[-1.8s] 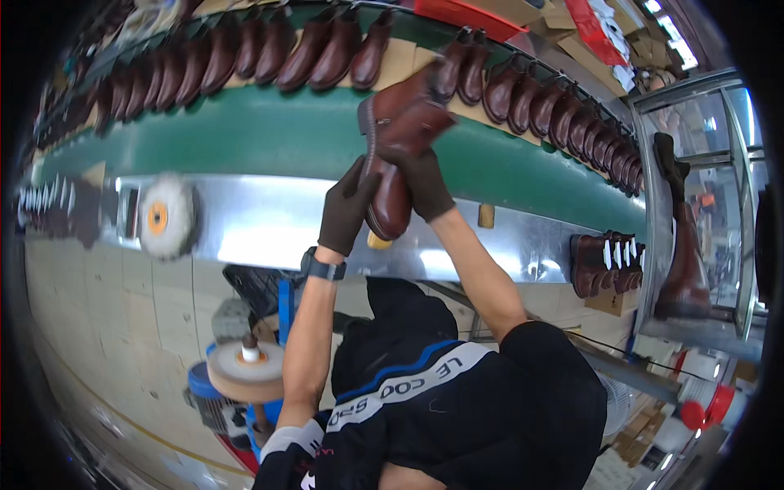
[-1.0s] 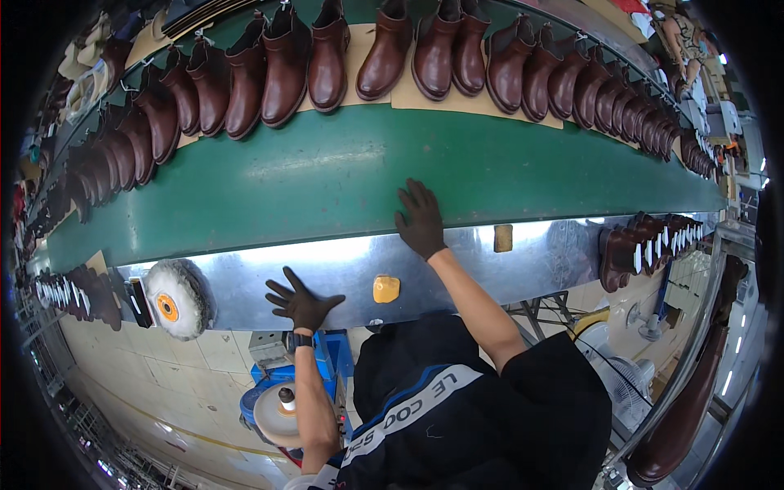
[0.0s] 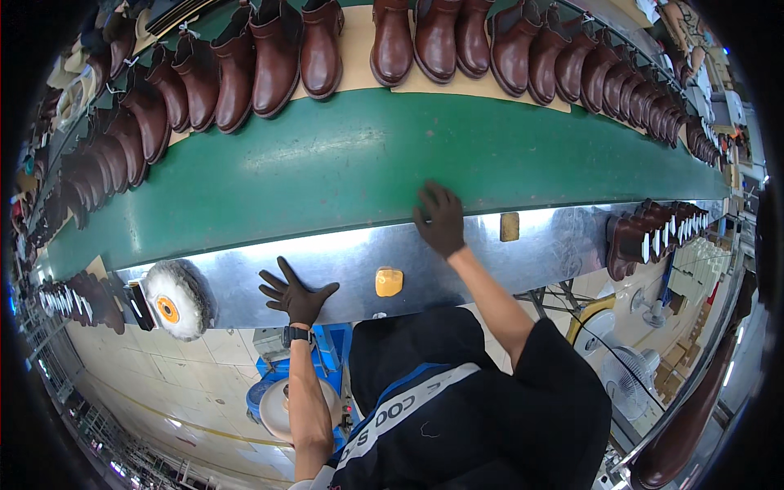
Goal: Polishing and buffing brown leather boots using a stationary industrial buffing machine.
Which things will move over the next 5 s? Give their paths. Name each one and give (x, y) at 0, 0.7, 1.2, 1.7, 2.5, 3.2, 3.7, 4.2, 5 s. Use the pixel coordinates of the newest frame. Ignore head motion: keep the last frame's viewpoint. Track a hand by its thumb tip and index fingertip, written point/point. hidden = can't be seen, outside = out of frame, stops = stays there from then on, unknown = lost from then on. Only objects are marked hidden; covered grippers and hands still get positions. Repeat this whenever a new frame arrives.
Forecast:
brown leather ankle boot: (321, 49) (321, 49) (319, 54) (328, 174) (405, 379) (372, 363) (371, 363) (386, 379) (388, 396)
left hand: (337, 289)/(276, 260) (333, 288)/(274, 258) (334, 291)/(274, 262) (340, 281)/(299, 259) (352, 386)/(357, 378) (317, 365)/(323, 336) (319, 360)/(320, 343) (326, 371)/(333, 344) (343, 370)/(350, 348)
right hand: (419, 209)/(423, 192) (418, 215)/(422, 205) (301, 58)/(349, 25) (323, 187)/(330, 158) (472, 368)/(428, 350) (382, 384)/(376, 373) (385, 384)/(377, 366) (389, 409)/(378, 395) (403, 430)/(364, 419)

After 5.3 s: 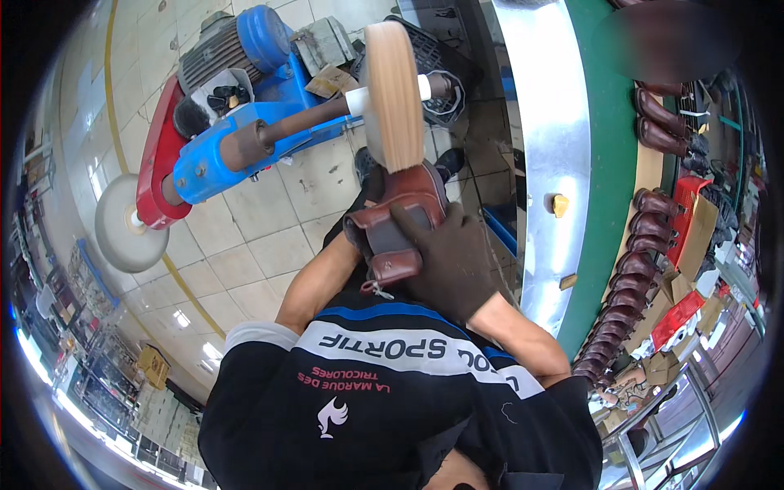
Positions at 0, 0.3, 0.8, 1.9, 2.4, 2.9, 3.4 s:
brown leather ankle boot: (402, 220) (391, 199) (377, 195) (403, 196) (385, 183) (412, 175) (414, 155)
left hand: (383, 163)/(425, 171) (395, 157)/(426, 165) (395, 159)/(425, 161) (368, 145)/(373, 140) (350, 116)/(333, 113) (374, 109)/(357, 100) (390, 92)/(369, 78)
right hand: (411, 271)/(408, 213) (401, 224)/(399, 183) (393, 200)/(394, 175) (422, 222)/(413, 217) (438, 182)/(408, 186) (453, 200)/(426, 186) (457, 200)/(430, 183)

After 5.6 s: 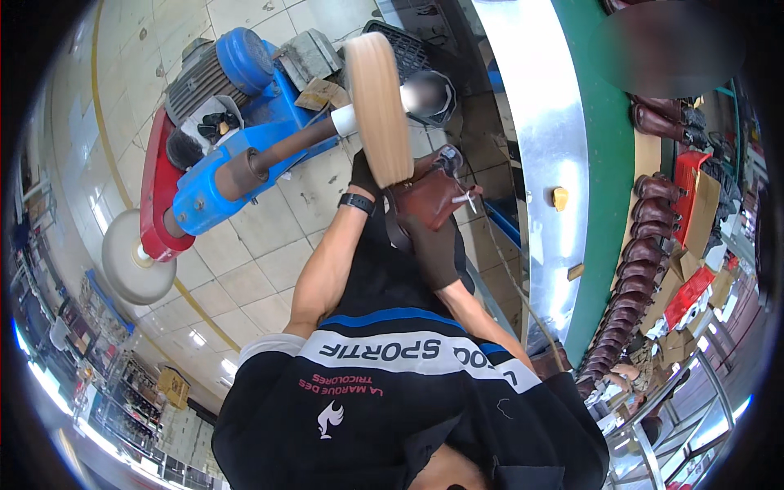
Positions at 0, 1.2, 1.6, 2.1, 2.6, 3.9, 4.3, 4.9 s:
brown leather ankle boot: (426, 196) (426, 222) (420, 230) (457, 231) (400, 215) (433, 205) (430, 200) (433, 197)
left hand: (379, 149)/(385, 139) (350, 194)/(358, 185) (366, 246)/(381, 228) (448, 282)/(443, 262) (358, 185)/(360, 167) (361, 160)/(384, 145) (414, 198)/(394, 153) (369, 147)/(396, 144)
right hand: (406, 219)/(410, 209) (435, 280)/(459, 235) (469, 239)/(481, 210) (468, 259)/(474, 225) (415, 228)/(422, 185) (441, 235)/(459, 189) (449, 252)/(469, 200) (470, 233)/(456, 199)

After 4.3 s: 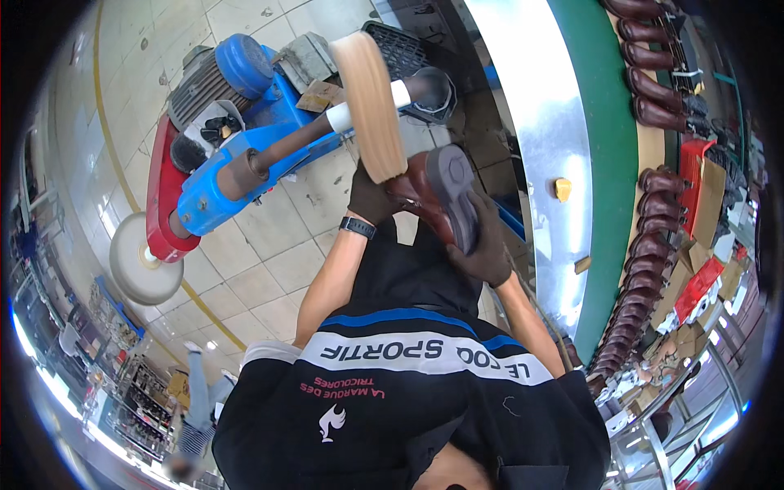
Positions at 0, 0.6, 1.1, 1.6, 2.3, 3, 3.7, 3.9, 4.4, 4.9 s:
brown leather ankle boot: (435, 194) (438, 191) (421, 194) (407, 195) (423, 223) (383, 215) (385, 211) (398, 207) (420, 194) (436, 177)
left hand: (419, 192)/(398, 148) (373, 143)/(401, 140) (361, 148)/(396, 142) (386, 154)/(410, 144) (364, 187)/(395, 186) (360, 215)/(369, 202) (327, 159)/(383, 167) (330, 168)/(384, 172) (325, 187)/(395, 177) (340, 151)/(402, 149)
right hand: (454, 245)/(473, 193) (476, 226)/(460, 191) (474, 227)/(448, 196) (458, 210)/(429, 197) (483, 239)/(459, 215) (426, 186)/(416, 198) (411, 193)/(419, 177) (424, 209)/(431, 179) (460, 205)/(459, 193) (472, 192)/(480, 177)

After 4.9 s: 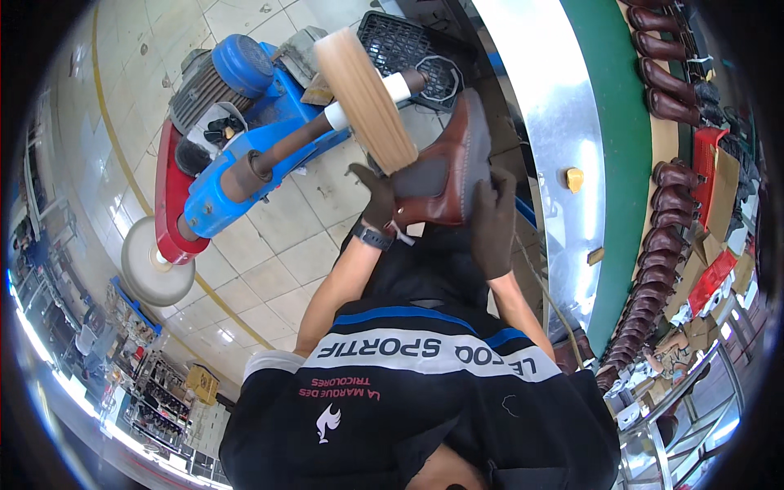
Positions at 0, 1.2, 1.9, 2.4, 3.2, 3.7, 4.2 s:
brown leather ankle boot: (443, 174) (543, 221) (505, 182) (461, 208) (449, 235) (414, 218) (544, 234)
left hand: (344, 150)/(409, 145) (491, 334)/(544, 269) (495, 276)/(514, 247) (381, 133)/(415, 131) (386, 151)/(432, 157) (386, 170)/(420, 172) (553, 239)/(553, 234)
right hand: (480, 189)/(488, 173) (609, 270)/(607, 213) (477, 262)/(528, 220) (446, 258)/(458, 245) (462, 300)/(459, 232) (428, 265)/(410, 208) (562, 237)/(576, 208)

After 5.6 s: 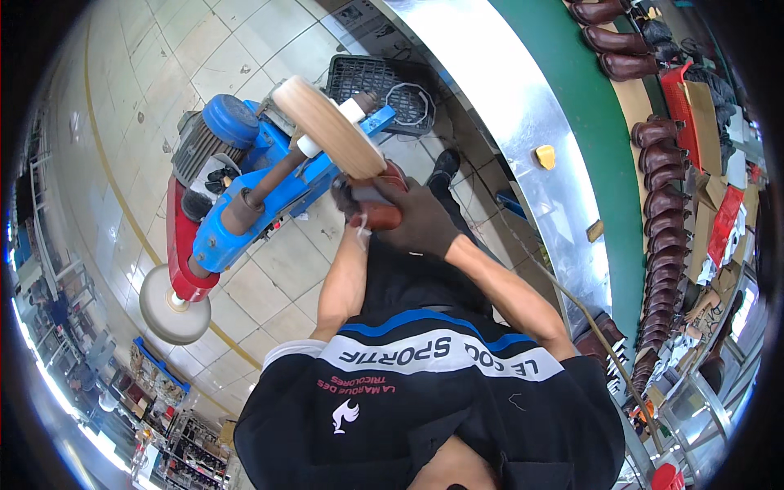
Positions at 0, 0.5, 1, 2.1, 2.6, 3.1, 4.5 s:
brown leather ankle boot: (377, 198) (514, 218) (611, 156) (639, 108) stops
left hand: (338, 179)/(360, 158) (474, 212)/(486, 180) (604, 162)/(602, 113) (450, 176)/(447, 102) (446, 174)/(450, 100) (448, 174)/(447, 101) (457, 181)/(449, 110)
right hand: (381, 224)/(381, 180) (579, 250)/(567, 209) (624, 154)/(617, 147) (544, 140)/(547, 137) (545, 139)/(547, 138) (545, 139)/(547, 138) (594, 73)/(608, 87)

